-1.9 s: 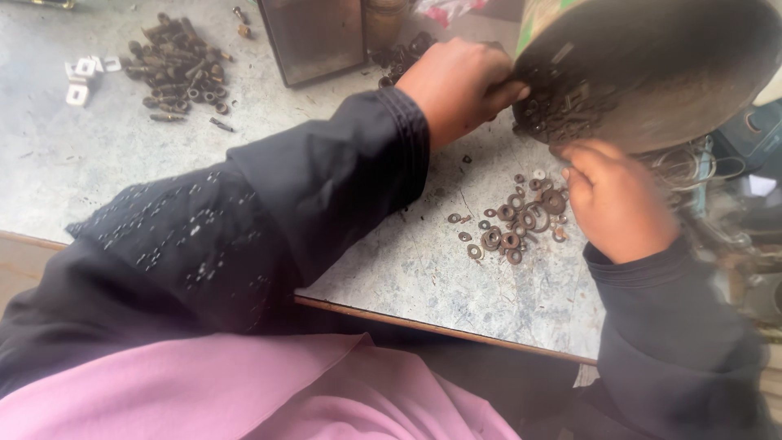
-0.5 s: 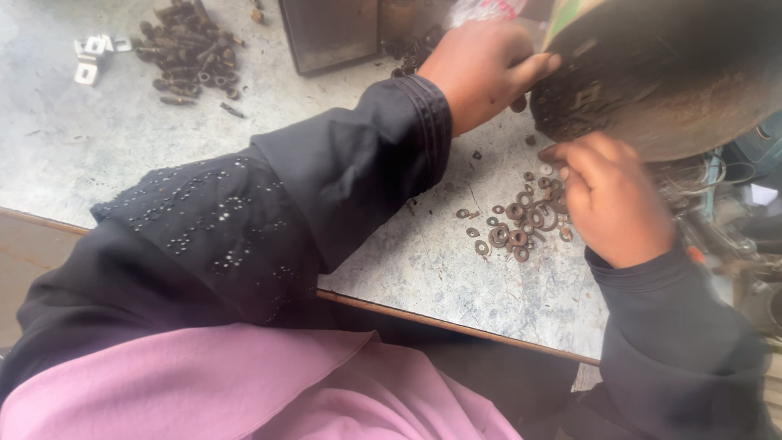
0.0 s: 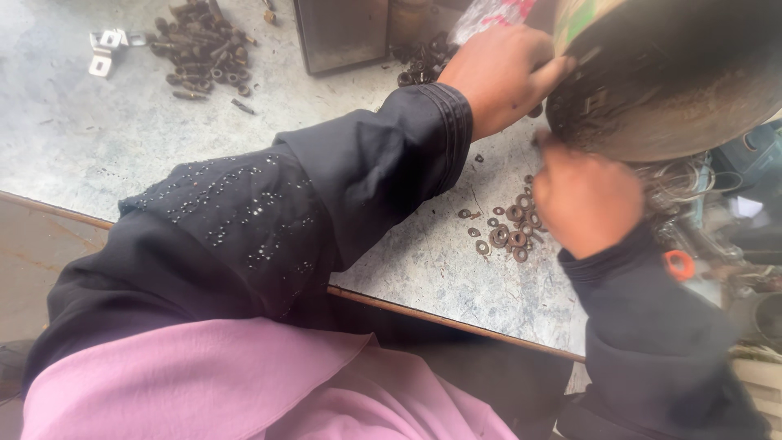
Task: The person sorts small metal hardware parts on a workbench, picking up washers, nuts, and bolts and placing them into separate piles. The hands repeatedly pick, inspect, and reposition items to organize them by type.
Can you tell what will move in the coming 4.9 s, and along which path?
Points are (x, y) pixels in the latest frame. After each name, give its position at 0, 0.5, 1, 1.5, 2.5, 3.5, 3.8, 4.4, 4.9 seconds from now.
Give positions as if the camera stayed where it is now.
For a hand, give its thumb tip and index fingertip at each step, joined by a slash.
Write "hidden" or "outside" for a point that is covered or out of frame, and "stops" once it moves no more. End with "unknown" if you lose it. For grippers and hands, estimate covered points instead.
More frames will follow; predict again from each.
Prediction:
large round tin with green label: (670, 67) (661, 75) (650, 81) (645, 87) (584, 68) stops
left hand: (570, 56)/(537, 81) (571, 54)/(540, 82) (562, 60)/(541, 80) (547, 63)/(533, 77) (499, 177)/(500, 168) (488, 180)/(498, 171) (493, 166)/(503, 158) (521, 137)/(533, 84) (510, 147)/(516, 124)
right hand: (549, 171)/(541, 136) (565, 175)/(546, 145) (583, 172)/(573, 161) (558, 193)/(536, 178) (529, 228)/(534, 198) (557, 190)/(562, 174) (586, 137)/(575, 113) (580, 125)/(578, 117) (523, 146)/(548, 127)

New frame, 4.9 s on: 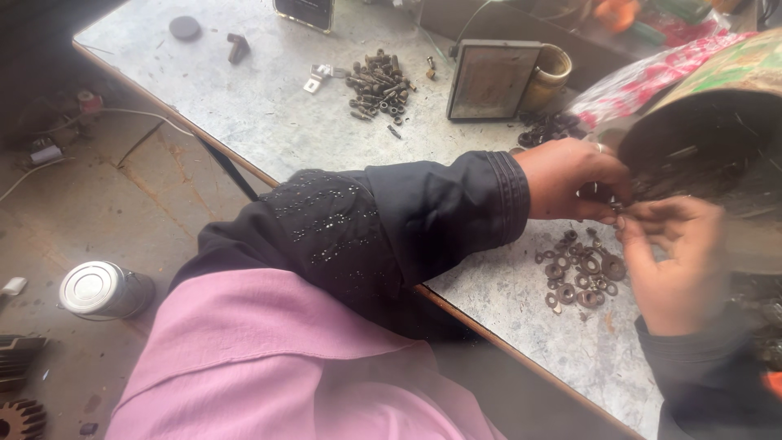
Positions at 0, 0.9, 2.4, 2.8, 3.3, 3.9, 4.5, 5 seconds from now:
left hand: (611, 219)/(622, 199) (530, 86)/(516, 76) (512, 82)/(510, 74) (550, 87)/(536, 74) (509, 70)/(512, 53) (508, 77)/(509, 78) (583, 194)/(606, 168) (595, 242)/(640, 207)
right hand: (625, 221)/(657, 209) (638, 233)/(665, 212) (631, 235)/(651, 207) (631, 236)/(653, 208) (629, 235)/(647, 209) (627, 238)/(647, 208) (592, 252)/(621, 205) (595, 261)/(608, 226)

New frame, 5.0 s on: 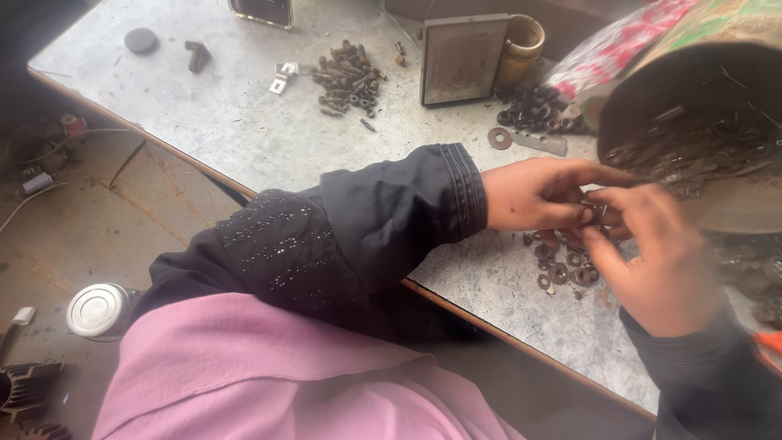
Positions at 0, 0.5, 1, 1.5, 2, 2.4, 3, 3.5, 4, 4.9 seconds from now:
shiny metal bracket with square hole: (279, 83) (279, 83) (279, 83) (279, 83) (279, 83) (330, 83) (405, 82) (466, 82) (471, 83) hidden
small bent metal clip: (595, 210) (553, 85) (550, 100) (591, 200) hidden hidden hidden hidden hidden hidden
left hand: (586, 213)/(629, 173) (546, 83)/(558, 65) (549, 89)/(556, 63) (580, 210)/(630, 152) (398, 26)/outside (292, 59)/(272, 48) (288, 3)/outside (467, 78)/(488, 66) (469, 85)/(482, 58) (448, 52)/(436, 46)
right hand: (588, 233)/(597, 196) (586, 231)/(609, 176) (583, 232)/(613, 173) (585, 230)/(602, 191) (613, 213)/(624, 202) (611, 217)/(622, 204) (610, 216)/(620, 202) (609, 215)/(620, 204) (606, 214)/(617, 202) (672, 212)/(687, 208)

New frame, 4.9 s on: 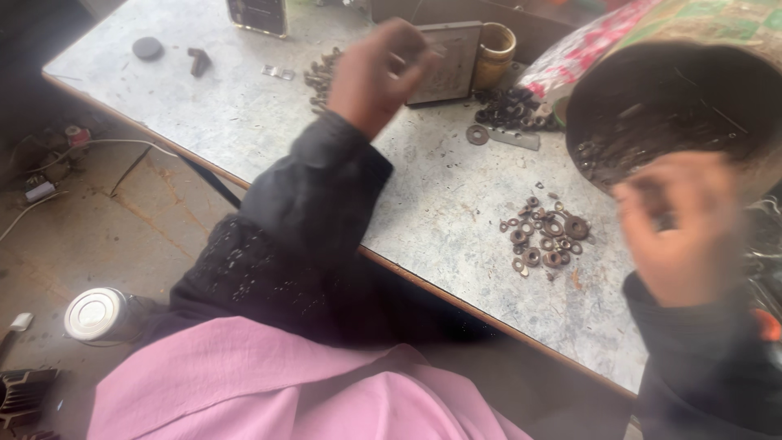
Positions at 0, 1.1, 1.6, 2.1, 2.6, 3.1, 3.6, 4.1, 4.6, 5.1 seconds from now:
left hand: (428, 56)/(417, 51) (489, 166)/(508, 128) (490, 98)/(491, 105) (454, 67)/(462, 67) (558, 207)/(562, 194) (553, 171)/(566, 157) (588, 164)/(604, 138) (591, 193)/(615, 174) (585, 201)/(595, 196) (586, 202)/(597, 194)
right hand: (633, 197)/(645, 192) (575, 205)/(589, 184) (577, 208)/(596, 179) (578, 208)/(596, 169) (569, 211)/(568, 178) outside (720, 218)/(709, 205) (632, 191)/(638, 184) (613, 209)/(622, 204) (616, 210)/(620, 202)

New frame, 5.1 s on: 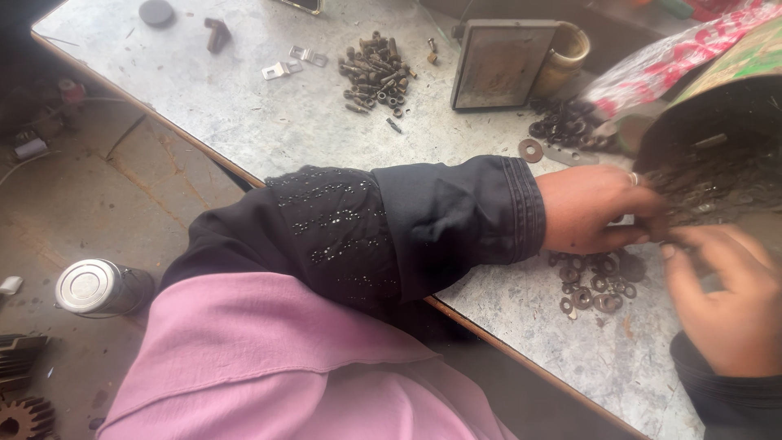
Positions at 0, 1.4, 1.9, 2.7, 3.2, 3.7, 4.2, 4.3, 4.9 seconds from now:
left hand: (642, 240)/(656, 234) (594, 184)/(622, 186) (559, 245)/(578, 238) (587, 183)/(601, 176) (538, 70)/(518, 80) (561, 126)/(560, 130) (585, 215)/(604, 220) (592, 235)/(611, 235) (587, 208)/(604, 208)
right hand: (672, 251)/(678, 242) (659, 289)/(638, 268) (627, 291)/(613, 270) (644, 274)/(635, 265) (637, 274)/(629, 259) (586, 325)/(588, 291) (587, 316)/(593, 293) (596, 303)/(603, 284) (620, 277)/(635, 243)

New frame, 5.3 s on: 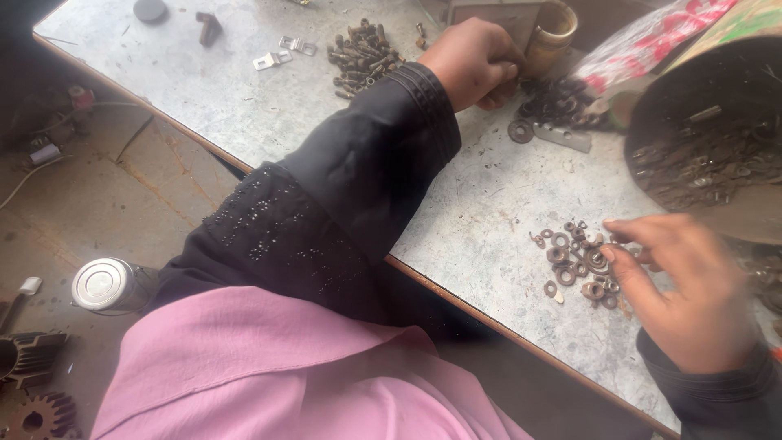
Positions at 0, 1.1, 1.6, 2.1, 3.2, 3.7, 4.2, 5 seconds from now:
left hand: (516, 66)/(523, 64) (584, 209)/(589, 212) (578, 228)/(610, 227) (569, 85)/(578, 110) (576, 234)/(599, 228) (546, 216)/(606, 195) (545, 234)/(588, 225) (569, 228)/(594, 211)
right hand: (609, 261)/(614, 231) (562, 279)/(565, 254) (585, 251)/(600, 225) (596, 250)/(614, 218) (632, 251)/(634, 238) (646, 262)/(644, 249) (647, 320)/(633, 308) (612, 309)/(618, 285)

